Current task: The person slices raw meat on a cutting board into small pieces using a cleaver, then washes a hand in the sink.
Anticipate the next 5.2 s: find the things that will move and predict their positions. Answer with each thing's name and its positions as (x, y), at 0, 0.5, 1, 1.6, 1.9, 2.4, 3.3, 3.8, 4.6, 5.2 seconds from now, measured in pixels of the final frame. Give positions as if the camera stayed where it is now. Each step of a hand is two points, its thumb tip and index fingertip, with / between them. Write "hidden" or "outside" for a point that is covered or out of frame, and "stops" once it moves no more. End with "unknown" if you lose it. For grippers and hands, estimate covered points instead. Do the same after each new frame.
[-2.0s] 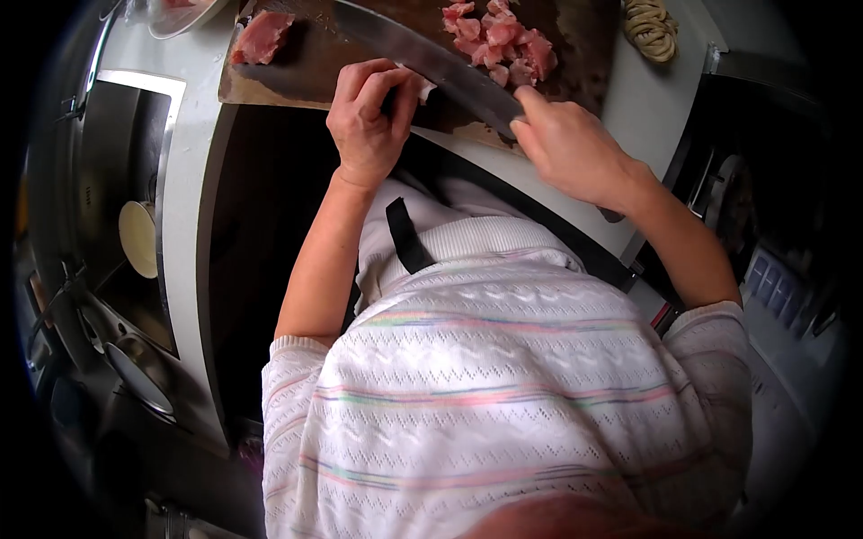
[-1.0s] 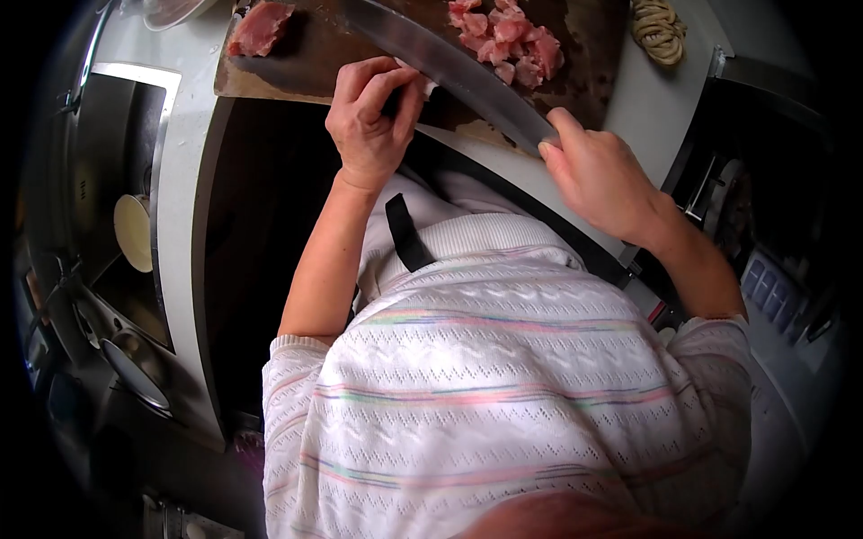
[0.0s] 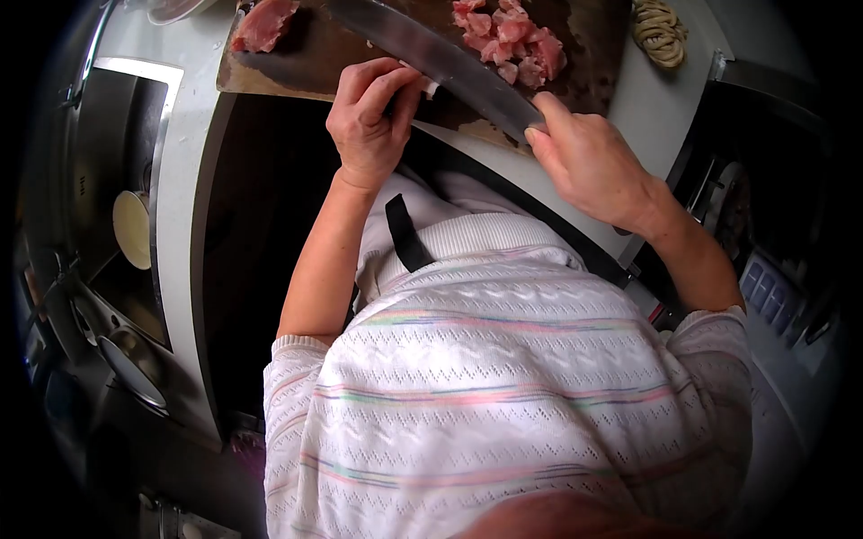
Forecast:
steel cleaver: (448, 66) (395, 47) (470, 66) (475, 80) (460, 72) (427, 57) (461, 75) (461, 74) (442, 70) (475, 89)
right hand: (531, 135)/(547, 128) (487, 110)/(498, 95) (543, 133)/(551, 118) (552, 152)/(567, 148) (544, 145)/(557, 139) (503, 119)/(513, 105) (539, 140)/(553, 131) (543, 144)/(558, 140) (520, 134)/(538, 131) (550, 151)/(564, 149)

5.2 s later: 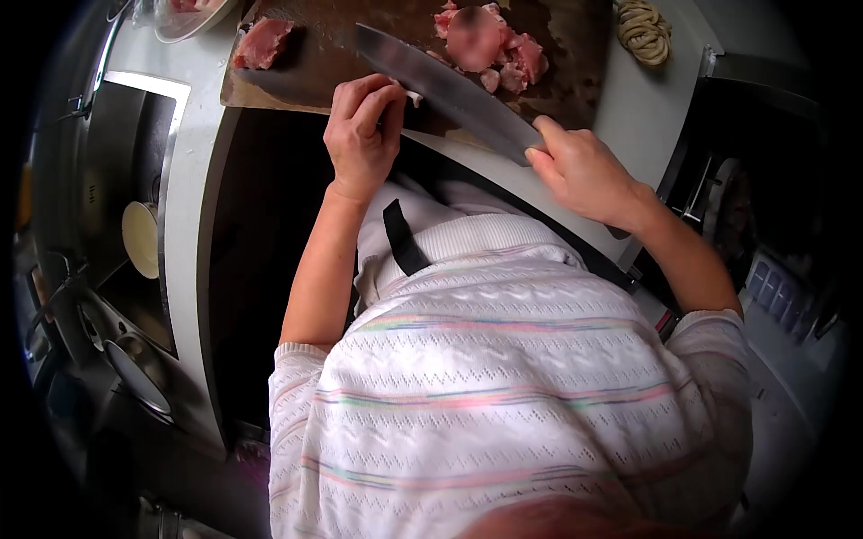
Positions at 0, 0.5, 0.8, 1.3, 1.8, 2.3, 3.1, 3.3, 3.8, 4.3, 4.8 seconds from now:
steel cleaver: (458, 97) (564, 52) (520, 92) (531, 104) (540, 108) (527, 103) (436, 41) (438, 38) (376, 33) (376, 35) (402, 40)
small fatty piece of raw meat: (410, 94) (408, 56) outside hidden hidden hidden hidden hidden hidden hidden hidden
chunk of raw pink meat: (264, 42) (264, 42) (264, 42) (264, 42) (264, 42) (264, 42) (279, 16) (321, 40) (311, 37) (319, 49) (332, 70)
pile of raw meat slices: (494, 47) (491, 51) (501, 35) (514, 47) (524, 48) (463, 15) stops
left hand: (396, 96)/(399, 87) (394, 65)/(391, 55) (440, 7)/outside (507, 27)/(522, 16) (510, 46)/(510, 39) outside (267, 35)/outside (311, 53)/(318, 16) (304, 45)/(298, 20) (303, 68)/(302, 32) (338, 90)/(311, 56)
right hand: (533, 152)/(548, 149) (612, 123)/(620, 116) (611, 146)/(614, 121) (608, 143)/(621, 127) (634, 165)/(642, 146) (608, 177)/(620, 156) (498, 110)/(507, 100) (500, 109)/(508, 100) (449, 86)/(458, 74) (449, 90)/(459, 79) (476, 104)/(490, 102)

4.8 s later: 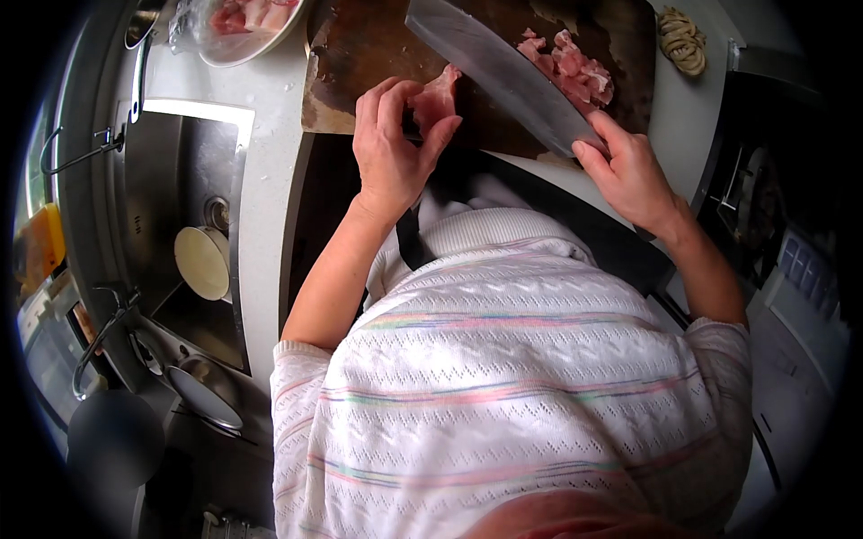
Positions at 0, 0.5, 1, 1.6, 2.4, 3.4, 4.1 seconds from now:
steel cleaver: (507, 78) (521, 75) (515, 73) (523, 65) (546, 71) (469, 75) (396, 47)
chunk of raw pink meat: (434, 101) (437, 83) (430, 79) (443, 65) (426, 58) (424, 76) (420, 74)
left hand: (445, 122)/(419, 89) (428, 106)/(436, 72) (431, 96)/(410, 63) (419, 79)/(403, 79) (431, 71)/(418, 49) (419, 69)/(403, 68) (416, 81)/(403, 74)
right hand: (579, 144)/(589, 141) (581, 143)/(590, 135) (575, 141)/(581, 129) (575, 139)/(583, 131) (585, 135)/(596, 134) (551, 140)/(561, 129) (480, 95)/(498, 88)

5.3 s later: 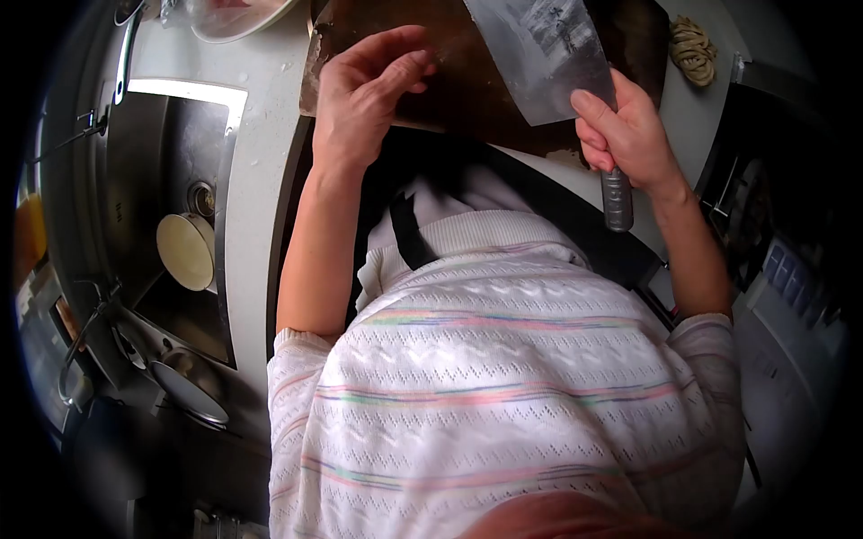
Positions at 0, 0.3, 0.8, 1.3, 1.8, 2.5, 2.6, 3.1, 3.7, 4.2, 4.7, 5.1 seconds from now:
steel cleaver: (547, 51) (550, 65) (596, 77) (566, 83) (541, 78) (560, 89) (558, 89) (552, 80) (537, 67) (538, 76) (561, 92) (558, 107)
thick slab of raw pink meat: hidden hidden (485, 69) (507, 86) (525, 86) (525, 82) (525, 82) (523, 81) (523, 81) (519, 83) (520, 83) (520, 91)
left hand: (419, 56)/(421, 34) (480, 70)/(509, 31) (470, 73)/(475, 37) (489, 76)/(495, 64) (511, 88)/(529, 79) (519, 87)/(533, 83) (517, 87)/(533, 83) (517, 91)/(528, 86) (517, 87)/(531, 84) (517, 88)/(526, 83) (507, 93)/(516, 83) (505, 91)/(517, 81)
right hand: (574, 92)/(565, 92) (590, 123)/(573, 117) (617, 129)/(605, 123) (606, 143)/(614, 145) (603, 160)/(602, 142) (612, 165)/(619, 166) (615, 171)/(622, 172) (605, 153)/(610, 150) (595, 139)/(604, 140) (596, 149)/(606, 154) (609, 172)/(618, 174) (610, 182)/(619, 184)

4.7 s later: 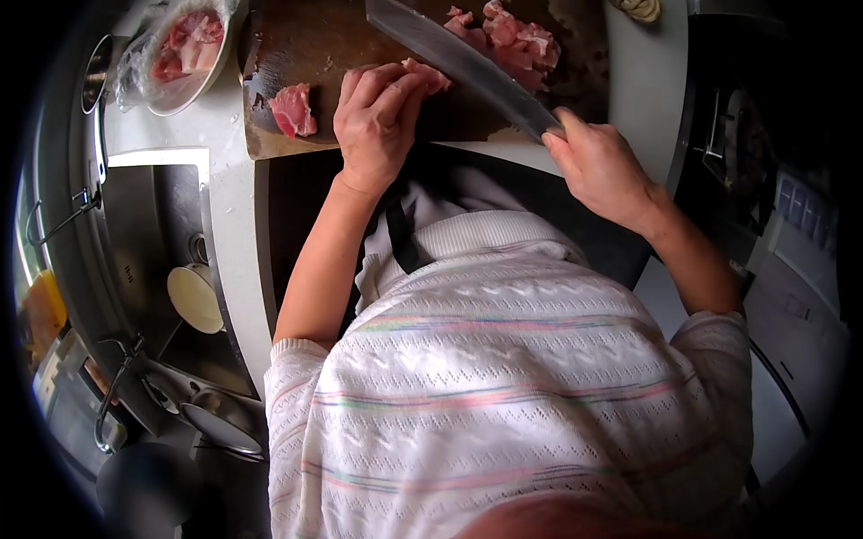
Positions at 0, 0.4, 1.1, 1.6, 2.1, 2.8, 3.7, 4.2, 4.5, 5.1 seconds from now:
steel cleaver: (472, 70) (477, 86) (465, 81) (467, 71) (470, 81) (468, 72) (459, 75) (399, 61) (451, 79) (455, 74)
thick slab of raw pink meat: (427, 75) (434, 82) (433, 85) (427, 79) (428, 83) (424, 83) (418, 83) (420, 89) (416, 87) (411, 90)
right hand: (547, 137)/(560, 137) (553, 148)/(567, 148) (547, 143)/(559, 144) (546, 136)/(561, 138) (548, 145)/(563, 147) (543, 136)/(559, 140) (538, 143)/(553, 143) (487, 110)/(502, 105) (534, 142)/(550, 144) (532, 133)/(549, 136)

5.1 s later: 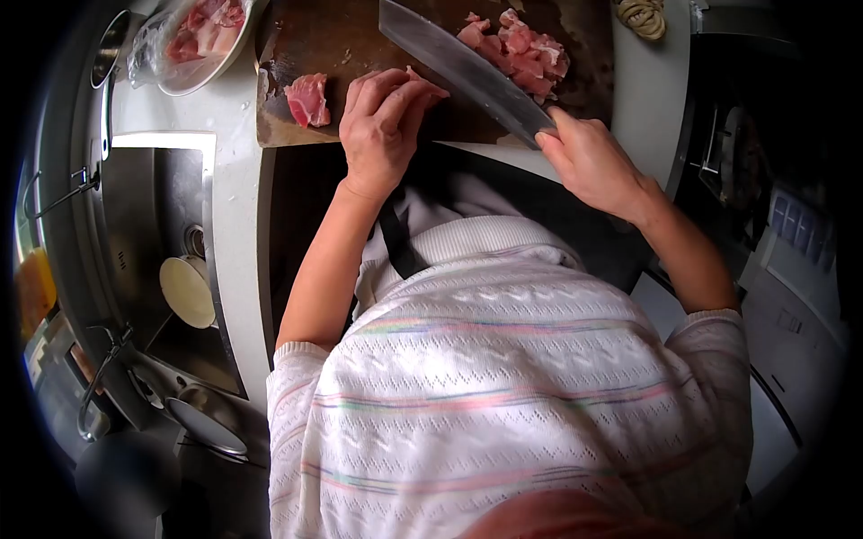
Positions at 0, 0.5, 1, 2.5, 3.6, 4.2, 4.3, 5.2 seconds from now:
steel cleaver: (472, 75) (455, 80) (436, 70) (453, 83) (466, 93) (456, 66) (461, 66) (456, 74)
left hand: (424, 93)/(429, 86) (421, 90)/(424, 82) (420, 92)/(424, 84) (415, 96)/(418, 88) stops
right hand: (543, 136)/(558, 140) (535, 144)/(553, 146) (512, 127)/(525, 123) (529, 140)/(547, 144) (539, 152)/(557, 154) (525, 122)/(541, 124) (525, 123)/(541, 128) (523, 130)/(541, 134)

